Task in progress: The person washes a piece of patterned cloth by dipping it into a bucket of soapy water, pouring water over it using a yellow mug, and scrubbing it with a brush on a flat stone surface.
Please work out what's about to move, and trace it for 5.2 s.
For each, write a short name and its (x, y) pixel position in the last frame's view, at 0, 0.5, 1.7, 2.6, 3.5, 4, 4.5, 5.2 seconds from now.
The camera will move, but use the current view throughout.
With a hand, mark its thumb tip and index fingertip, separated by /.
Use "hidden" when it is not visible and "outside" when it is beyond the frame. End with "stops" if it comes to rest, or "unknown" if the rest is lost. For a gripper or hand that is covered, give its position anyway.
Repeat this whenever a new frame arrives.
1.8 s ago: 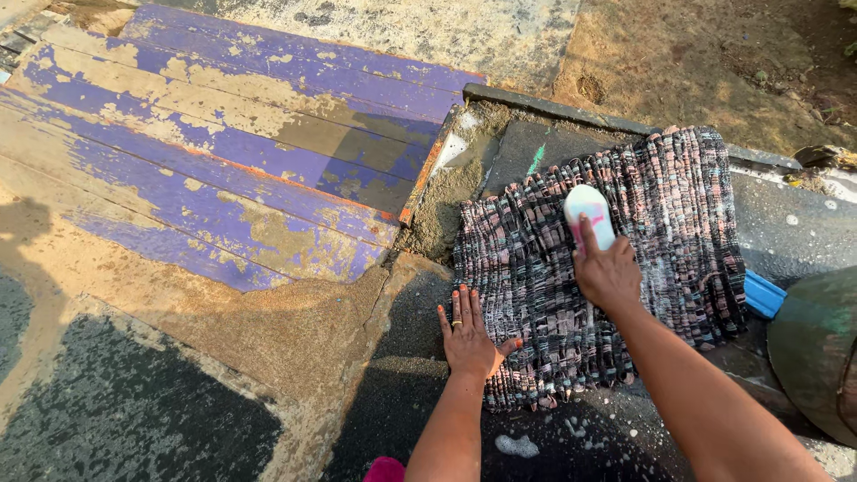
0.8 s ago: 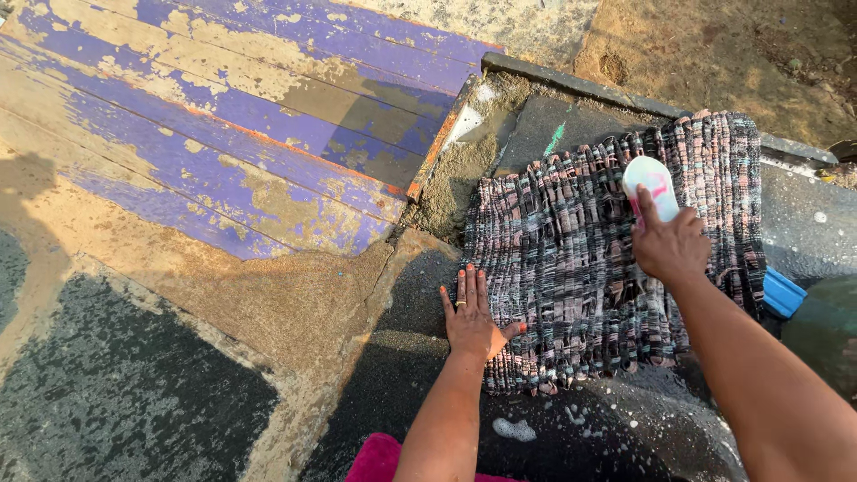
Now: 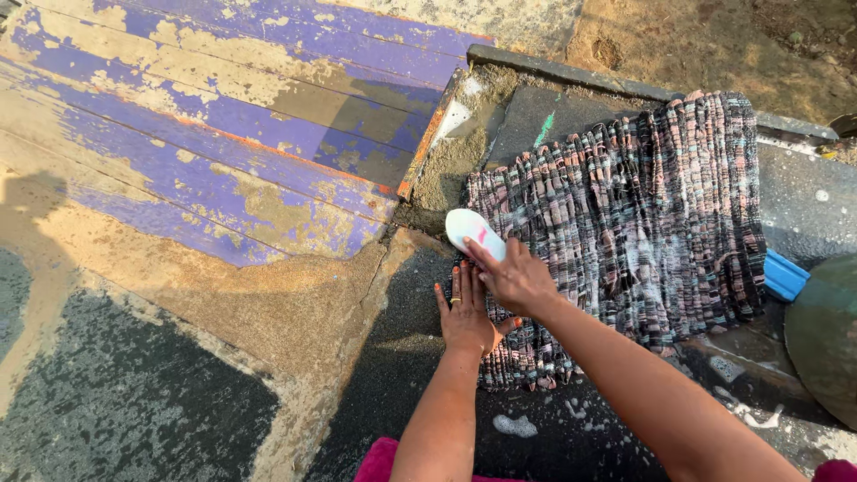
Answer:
white and pink scrub brush: (477, 238) (511, 205) (534, 163) (628, 163) (609, 200) (567, 217) (636, 200) (539, 232)
black and pink woven cloth mat: (616, 244) (614, 241) (612, 240) (610, 245) (603, 240) (605, 243) (624, 242) (544, 236)
left hand: (518, 321)/(480, 268) (486, 236)/(466, 209) (485, 252)/(470, 212) (495, 269)/(473, 217) (493, 261)/(468, 212) (481, 245)/(468, 211) (500, 249)/(507, 218) (529, 273)/(501, 237)
right hand: (493, 262)/(476, 234) (516, 238)/(510, 202) (525, 194)/(514, 165) (613, 191)/(622, 158) (604, 234)/(599, 202) (583, 248)/(565, 221) (616, 237)/(636, 192) (537, 269)/(534, 232)

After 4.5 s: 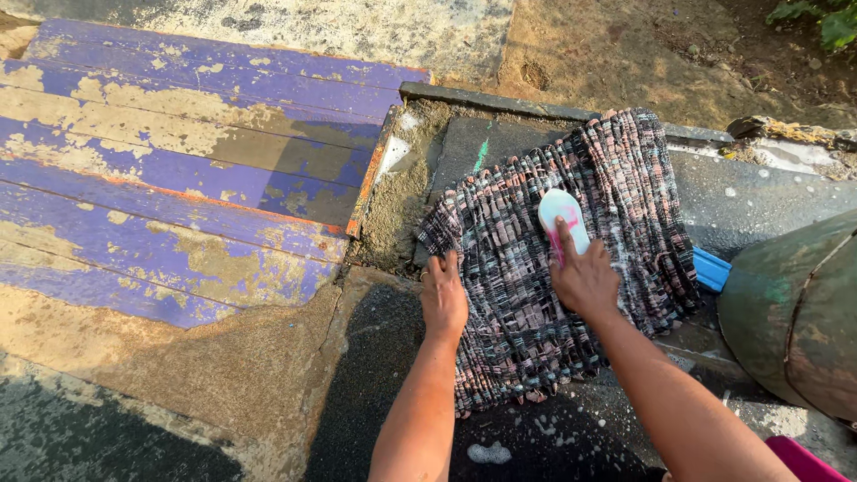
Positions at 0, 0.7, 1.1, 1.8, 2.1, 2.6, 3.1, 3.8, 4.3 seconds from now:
white and pink scrub brush: (564, 225) (481, 265) (595, 233) (553, 246) (552, 242) (543, 232) (523, 234) (616, 197) (581, 196)
black and pink woven cloth mat: (560, 265) (488, 267) stops
left hand: (448, 284)/(451, 254) (478, 304)/(448, 273) (476, 302)/(446, 267) stops
right hand: (552, 261)/(563, 218) (484, 301)/(477, 265) (584, 270)/(581, 234) (540, 283)/(544, 249) (551, 275)/(544, 248) (546, 263)/(537, 235) (525, 260)/(517, 235) (598, 223)/(603, 192) (580, 225)/(572, 195)

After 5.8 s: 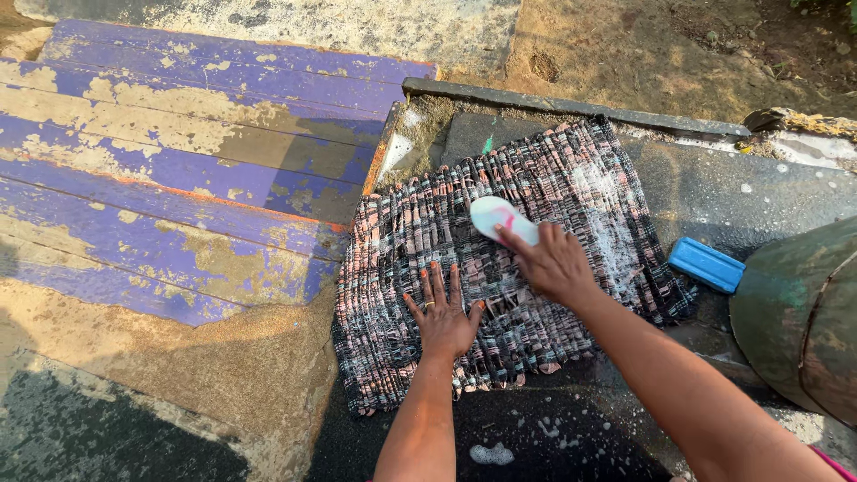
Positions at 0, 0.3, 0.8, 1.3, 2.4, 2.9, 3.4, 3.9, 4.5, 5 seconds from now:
white and pink scrub brush: (505, 224) (620, 191) (582, 209) (585, 238) (575, 209) (514, 228) (478, 236) (459, 239) (465, 237) (493, 235)
black and pink woven cloth mat: (501, 266) (504, 273) (499, 280) (504, 310) (507, 305) stops
left hand: (480, 303)/(453, 266) (486, 304)/(455, 265) (475, 319)/(456, 287) (476, 334)/(459, 326) (484, 294)/(444, 252) stops
right hand: (517, 256)/(501, 229) (603, 201)/(637, 175) (580, 246)/(611, 202) (583, 279)/(613, 231) (571, 248)/(567, 215) (523, 266)/(508, 238) (489, 270)/(472, 243) (471, 272)/(452, 242) (476, 270)/(460, 242) (499, 268)/(490, 238)

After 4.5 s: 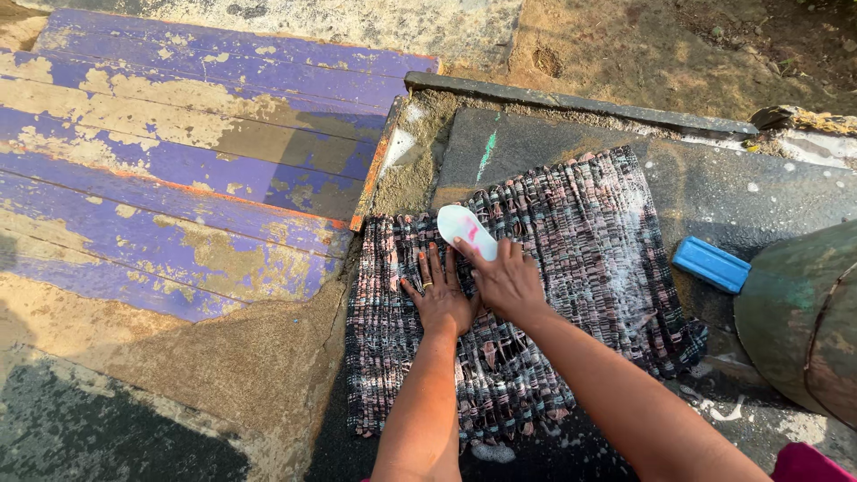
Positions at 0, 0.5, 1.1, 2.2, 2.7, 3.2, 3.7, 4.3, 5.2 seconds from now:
white and pink scrub brush: (467, 234) (494, 232) (489, 236) (486, 239) (494, 252) (639, 238) (580, 238) (559, 218) (510, 224)
black and pink woven cloth mat: (513, 297) (514, 302) (515, 298) (513, 299) (510, 303) (493, 315) (480, 302) (479, 296) (488, 293)
left hand: (482, 292)/(447, 247) (489, 292)/(450, 249) (489, 291)/(449, 249) (489, 289)/(449, 247) (485, 290)/(449, 246) (473, 299)/(443, 258) (408, 291)/(413, 245) (483, 295)/(454, 262) (504, 306)/(461, 260)
right hand: (478, 268)/(462, 239) (501, 266)/(492, 235) (494, 273)/(481, 240) (487, 277)/(475, 244) (491, 295)/(483, 259) (622, 242)/(662, 216) (573, 246)/(599, 216) (562, 253)/(554, 222) (516, 260)/(503, 233)

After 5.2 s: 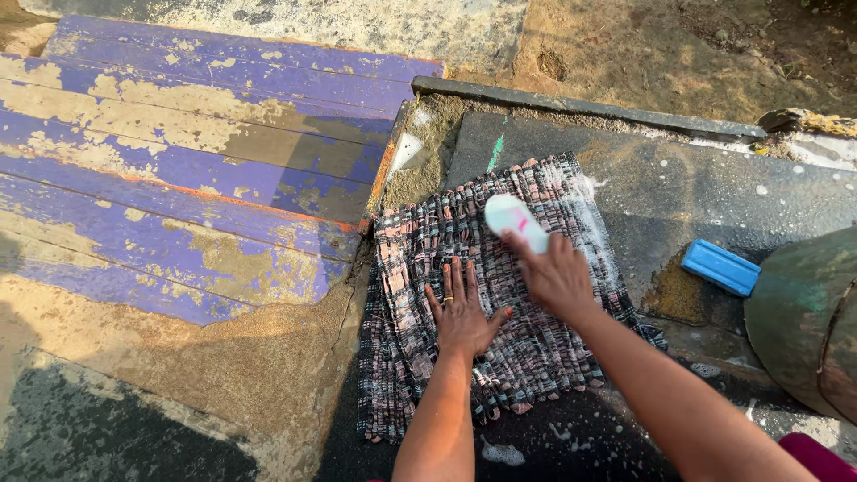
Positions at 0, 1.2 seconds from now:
white and pink scrub brush: (517, 225) (607, 179)
right hand: (523, 262)/(510, 235) (589, 205)/(596, 169)

